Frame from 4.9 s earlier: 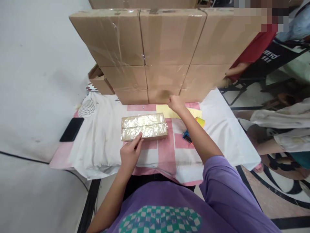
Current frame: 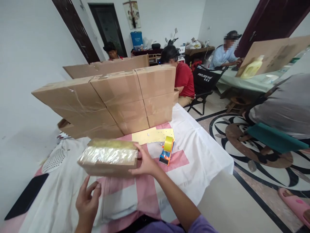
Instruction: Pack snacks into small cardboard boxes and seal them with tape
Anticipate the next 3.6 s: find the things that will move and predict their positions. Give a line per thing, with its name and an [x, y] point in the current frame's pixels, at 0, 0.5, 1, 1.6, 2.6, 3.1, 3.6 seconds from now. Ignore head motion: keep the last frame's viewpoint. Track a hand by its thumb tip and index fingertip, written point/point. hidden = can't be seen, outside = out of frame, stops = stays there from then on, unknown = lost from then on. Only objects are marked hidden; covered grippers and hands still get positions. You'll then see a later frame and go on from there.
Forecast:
small taped cardboard box: [109, 159] [190, 115] [179, 109] [179, 111] stops
small cardboard box with torn flaps: [66, 127] [66, 127] [66, 127] [66, 127] [54, 136] [75, 171] [107, 171]
left hand: [100, 182]/[91, 173] [129, 179]/[129, 181] [129, 178]/[130, 182] [95, 173]/[99, 180] [57, 138]/[55, 136] [56, 200]/[60, 179] [89, 195]/[85, 181]
right hand: [129, 173]/[135, 142] [187, 126]/[206, 116] [174, 116]/[188, 105] [110, 160]/[109, 152] [110, 160]/[109, 152] [126, 140]/[126, 140] [126, 161]/[130, 143]

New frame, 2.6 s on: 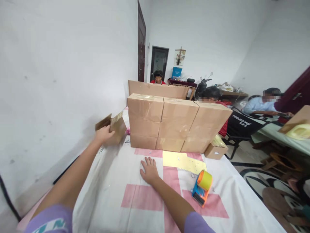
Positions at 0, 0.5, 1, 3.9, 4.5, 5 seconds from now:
small cardboard box with torn flaps: [113, 129] [131, 170] [158, 184] hidden hidden [155, 176]
white and red snack packet: [112, 128] [112, 128] [112, 128] [112, 124] [115, 126] [109, 137]
left hand: [115, 132]/[112, 129] [110, 191]/[119, 172] [135, 202]/[137, 184] [116, 124]/[115, 125] [116, 126]/[114, 127] [104, 142]/[104, 143]
right hand: [141, 170]/[141, 162] [170, 159]/[166, 157] [175, 182]/[174, 164] unknown

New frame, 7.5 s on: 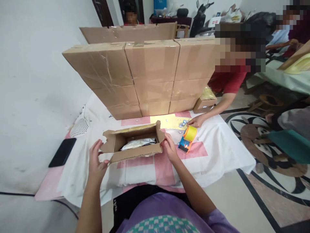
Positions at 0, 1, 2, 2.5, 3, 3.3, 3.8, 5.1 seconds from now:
orange and blue tape dispenser: [187, 138] [187, 138] [187, 138] [187, 138] [187, 138] [187, 138] [187, 138] [179, 154]
left hand: [107, 160]/[101, 140] [114, 137]/[117, 127] [122, 134]/[125, 124] [112, 148]/[117, 135] [121, 138]/[120, 125] [132, 138]/[135, 131] [141, 144]/[139, 132] [177, 166]/[179, 162]
right hand: [165, 141]/[161, 133] [158, 135]/[153, 131] [156, 137]/[151, 135] [154, 145]/[152, 133] [156, 137]/[155, 126] [156, 138]/[157, 126] [189, 132]/[199, 125] [187, 153]/[179, 149]

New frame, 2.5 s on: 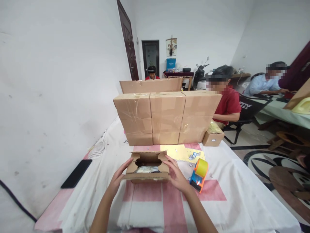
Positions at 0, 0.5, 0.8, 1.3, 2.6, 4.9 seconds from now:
orange and blue tape dispenser: [199, 175] [199, 175] [199, 175] [199, 175] [192, 191] [224, 212]
left hand: [126, 172]/[131, 160] [134, 163]/[136, 151] [143, 164]/[147, 157] [151, 173]/[151, 160] [189, 204]/[191, 201] outside/[208, 228]
right hand: [164, 175]/[162, 162] [166, 166]/[166, 155] [166, 167]/[168, 155] [199, 164]/[208, 158] [198, 188]/[189, 183] [239, 191]/[224, 185]

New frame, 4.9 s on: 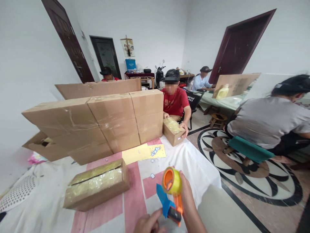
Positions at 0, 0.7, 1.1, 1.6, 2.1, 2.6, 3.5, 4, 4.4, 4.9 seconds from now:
orange and blue tape dispenser: [170, 193] [152, 189] [144, 181] [140, 183] [140, 184] [141, 185] [142, 185] [141, 185] [147, 177] [146, 178]
strip of clear tape: hidden hidden [142, 210] [144, 215] [142, 213] [144, 215] [144, 212] [145, 216] [141, 222] [131, 224]
left hand: [165, 230]/[165, 212] [145, 230]/outside [144, 217]/[147, 216] [144, 220]/[146, 218] [140, 230]/[141, 210] [141, 229]/[142, 210] [141, 227]/[143, 211] [140, 228]/[144, 211] [139, 230]/[141, 214] outside/[128, 214]
right hand: [179, 169]/[172, 169] [157, 173]/[156, 172] [146, 169]/[144, 168] [138, 176]/[138, 177] [138, 176]/[138, 177] [141, 172]/[138, 176] [142, 171]/[138, 176] [143, 170]/[139, 178] [151, 165]/[147, 167] [147, 178]/[151, 172]

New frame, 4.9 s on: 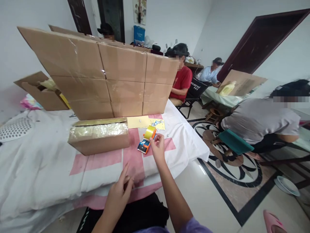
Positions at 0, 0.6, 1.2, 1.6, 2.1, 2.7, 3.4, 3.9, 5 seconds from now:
strip of clear tape: [132, 168] [129, 176] [117, 171] [111, 164] [112, 161] [114, 167] [106, 160] [111, 156] [98, 125]
left hand: [132, 176]/[129, 162] [132, 184]/[127, 164] [117, 185]/[114, 168] [110, 166]/[112, 170] [109, 164]/[112, 162] [113, 170]/[115, 169] [105, 165]/[106, 164] [108, 159]/[108, 159] [99, 130]/[103, 135]
right hand: [149, 138]/[153, 135] [128, 193]/[126, 171] [122, 171]/[114, 165] [113, 163]/[112, 152] [112, 160]/[113, 161] [115, 169]/[124, 168] [105, 163]/[107, 158] [104, 164]/[108, 152] [98, 120]/[102, 123]

